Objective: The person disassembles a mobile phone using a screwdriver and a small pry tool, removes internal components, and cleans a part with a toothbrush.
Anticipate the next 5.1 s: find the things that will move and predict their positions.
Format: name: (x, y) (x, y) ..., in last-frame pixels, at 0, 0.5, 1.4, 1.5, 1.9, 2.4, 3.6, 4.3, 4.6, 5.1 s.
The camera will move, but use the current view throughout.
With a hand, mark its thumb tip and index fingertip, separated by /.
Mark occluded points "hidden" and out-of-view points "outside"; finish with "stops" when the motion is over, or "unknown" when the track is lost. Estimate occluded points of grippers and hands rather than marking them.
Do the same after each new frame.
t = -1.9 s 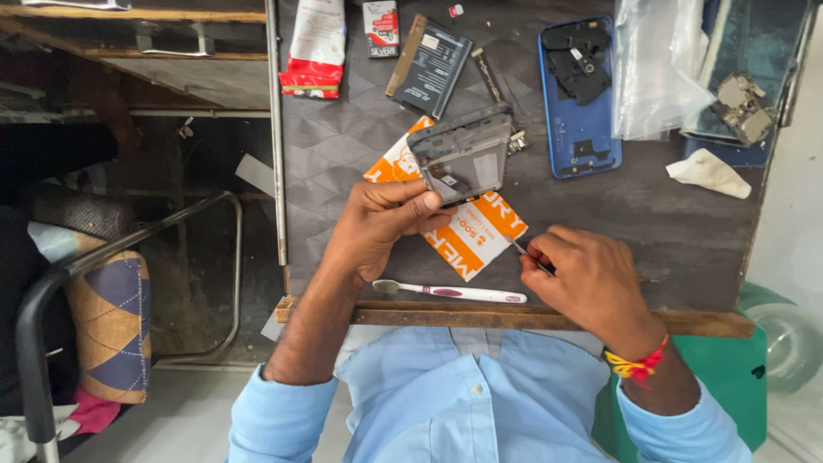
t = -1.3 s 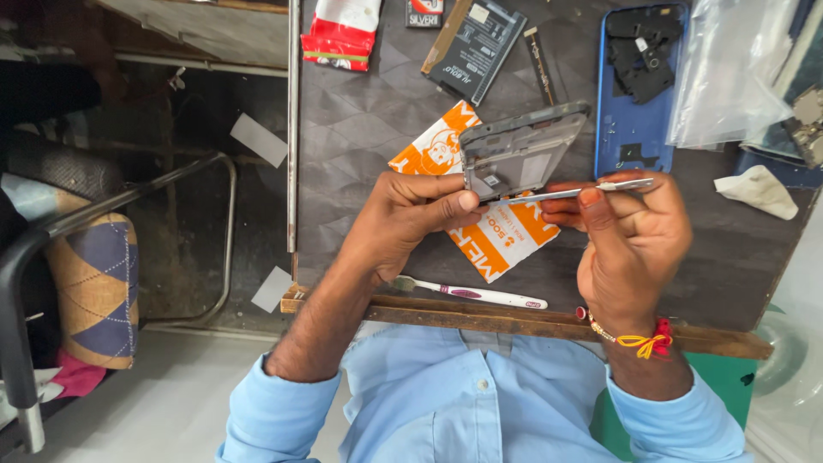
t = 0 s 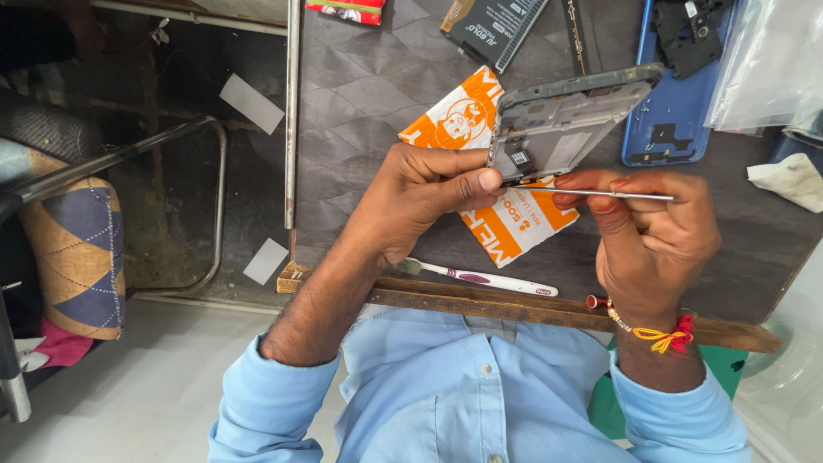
grey phone frame with screen: (563, 123) (572, 129) (574, 136) (573, 135) (576, 135) (580, 131) (540, 126) (548, 125) (560, 122) (568, 118)
thin metal tweezers: (592, 192) (596, 193) (580, 210) (579, 209) (595, 197) (589, 192) (582, 283) stops
red precision screwdriver: (597, 302) (597, 302) (597, 302) (597, 302) (597, 302) (597, 302) (597, 302) (666, 261) (601, 189) (592, 185)
right hand: (600, 196)/(626, 187) (606, 197)/(632, 187) (590, 208)/(626, 204) (590, 206)/(626, 205) (610, 197)/(643, 195) (604, 195)/(633, 187) (648, 309)/(636, 277) (665, 268)/(706, 226) (617, 185)/(656, 172) (602, 190)/(647, 181)

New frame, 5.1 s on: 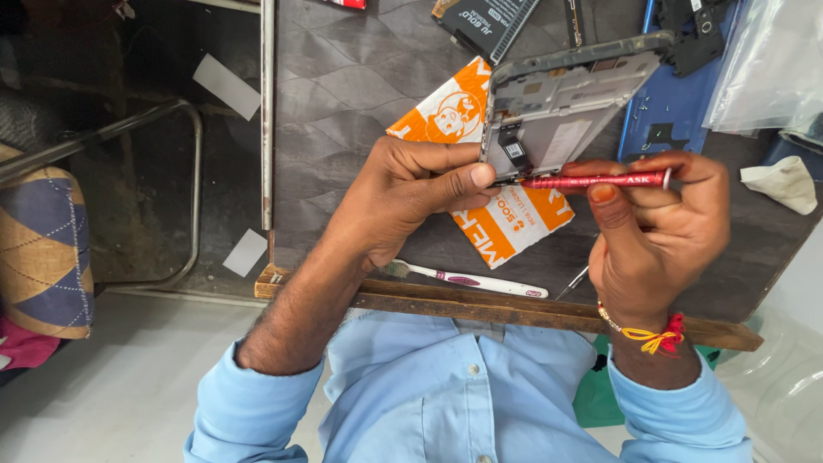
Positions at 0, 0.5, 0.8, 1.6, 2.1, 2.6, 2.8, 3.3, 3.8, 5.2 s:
grey phone frame with screen: (566, 109) (562, 102) (564, 101) (565, 98) (556, 94) (554, 97) (555, 98) (555, 99) (527, 100) (592, 158)
red precision screwdriver: (589, 181) (589, 176) (593, 175) (588, 178) (587, 205) (596, 182) (591, 183) (595, 182) (553, 241) (698, 299)
left hand: (479, 173)/(494, 155) (483, 174)/(495, 157) (481, 174)/(495, 161) (480, 173)/(491, 157) (481, 166)/(497, 147) (489, 164)/(505, 141) (491, 161)/(507, 140) (496, 161)/(511, 140) (471, 156)/(494, 147) (504, 237)/(502, 246)
right hand: (599, 187)/(644, 177) (600, 179)/(636, 173) (612, 176)/(642, 172) (604, 178)/(636, 170) (601, 207)/(629, 190) (611, 180)/(645, 174) (605, 183)/(638, 174) (609, 183)/(640, 173) (525, 213)/(525, 205) (668, 286)/(676, 255)

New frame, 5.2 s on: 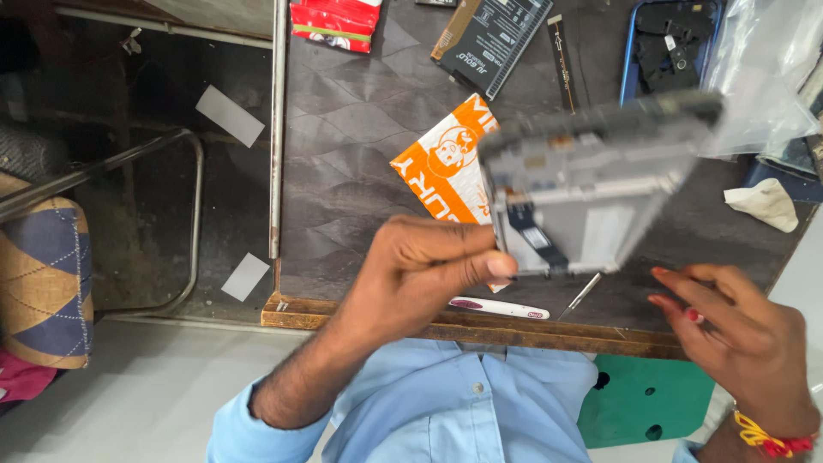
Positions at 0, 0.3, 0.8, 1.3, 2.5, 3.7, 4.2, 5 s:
grey phone frame with screen: (585, 190) (645, 265) (687, 337) (704, 363) (592, 153) (617, 143) (613, 140) (593, 142)
red precision screwdriver: (693, 315) (700, 329) hidden hidden (672, 286) (613, 263) (612, 258) (697, 232)
left hand: (505, 266)/(503, 274) (512, 299)/(524, 280) (518, 319)/(548, 283) (534, 332)/(564, 288) (508, 229)/(512, 211) (505, 227)/(515, 196) (505, 222)/(518, 190) (504, 221)/(513, 195)
right hand: (663, 304)/(669, 274) (655, 293)/(678, 287) (710, 321)/(614, 247) (664, 323)/(624, 249) (610, 269)/(653, 252) (574, 238)/(599, 235) (575, 233)/(598, 234) (702, 253)/(681, 233)

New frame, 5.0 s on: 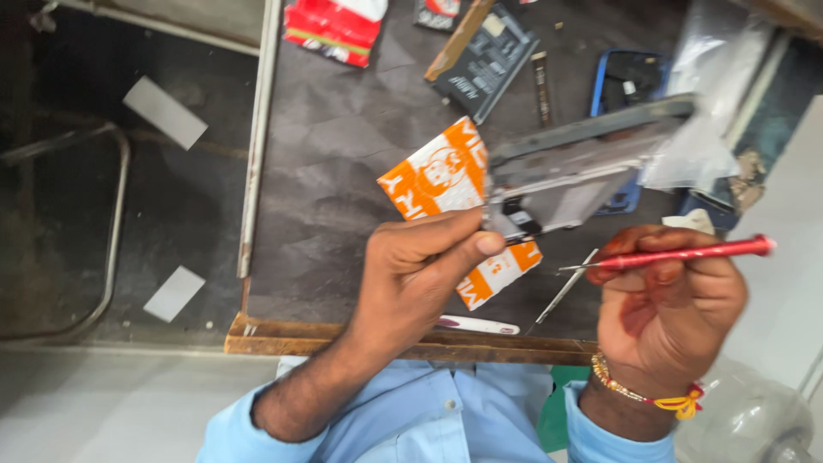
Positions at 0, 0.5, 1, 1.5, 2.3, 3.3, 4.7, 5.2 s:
grey phone frame with screen: (579, 170) (513, 165) (495, 158) (539, 162) (559, 160) (565, 155) (570, 148) (569, 147)
thin metal tweezers: (566, 289) (566, 289) (561, 285) (584, 269) (647, 316) (635, 276) (636, 283) (633, 285)
red precision screwdriver: (671, 256) (611, 295) (581, 325) stops
left hand: (494, 242)/(500, 215) (488, 235)/(484, 229) (473, 230)/(477, 208) (491, 235)/(496, 221) (486, 237)/(495, 205) stops
right hand: (668, 271)/(644, 252) (623, 315)/(622, 292) (602, 302)/(578, 277) (619, 303)/(619, 284) (717, 324)/(693, 293) (571, 261)/(600, 242) stops

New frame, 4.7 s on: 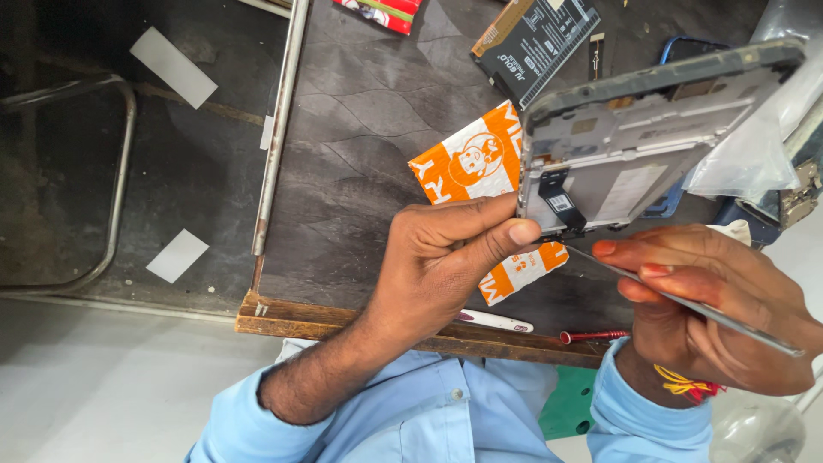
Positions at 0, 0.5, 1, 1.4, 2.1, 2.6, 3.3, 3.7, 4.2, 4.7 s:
grey phone frame with screen: (637, 147) (637, 146) (643, 148) (640, 149) (649, 168) (646, 184) (675, 208) (664, 190) (657, 177) (655, 166)
thin metal tweezers: (684, 301) (679, 303) (680, 295) (693, 292) (682, 300) (713, 297) (691, 309) (690, 309) (700, 311) (699, 311)
left hand: (527, 231)/(538, 204) (525, 233)/(535, 205) (526, 236)/(537, 200) (528, 237)/(539, 211) (528, 241)/(539, 216) (526, 245)/(529, 230) (531, 249)/(545, 213) (528, 248)/(540, 209) (528, 245)/(535, 221) (529, 239)/(532, 233)
right hand: (621, 266)/(657, 255) (620, 268)/(657, 259) (628, 269)/(653, 254) (645, 263)/(671, 256) (633, 269)/(666, 264) (684, 289)/(718, 270) (642, 278)/(686, 271) (641, 280)/(684, 277) (645, 284)/(689, 276) (654, 275)/(697, 272)

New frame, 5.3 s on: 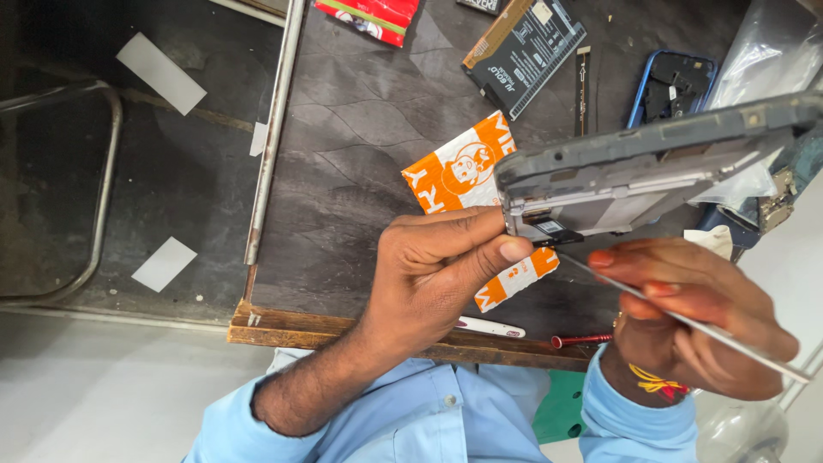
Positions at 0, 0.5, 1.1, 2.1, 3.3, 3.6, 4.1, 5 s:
grey phone frame with screen: (643, 175) (642, 175) (662, 193) (677, 256) (675, 240) (673, 238) (672, 233) (634, 186)
thin metal tweezers: (684, 319) (673, 308) (706, 309) (724, 324) (703, 314) (699, 319) (709, 302) hidden
left hand: (520, 247)/(528, 224) (517, 247)/(528, 211) (521, 255)/(530, 221) (533, 267)/(544, 229) (528, 257)/(538, 217) (528, 254)/(540, 213) (529, 254)/(541, 215) (524, 255)/(531, 239)
right hand: (637, 279)/(684, 278) (630, 269)/(657, 269) (675, 285)/(696, 269) (639, 279)/(695, 287) (636, 278)/(673, 273) (634, 272)/(670, 275) (634, 259)/(657, 265) (601, 291)/(616, 271)

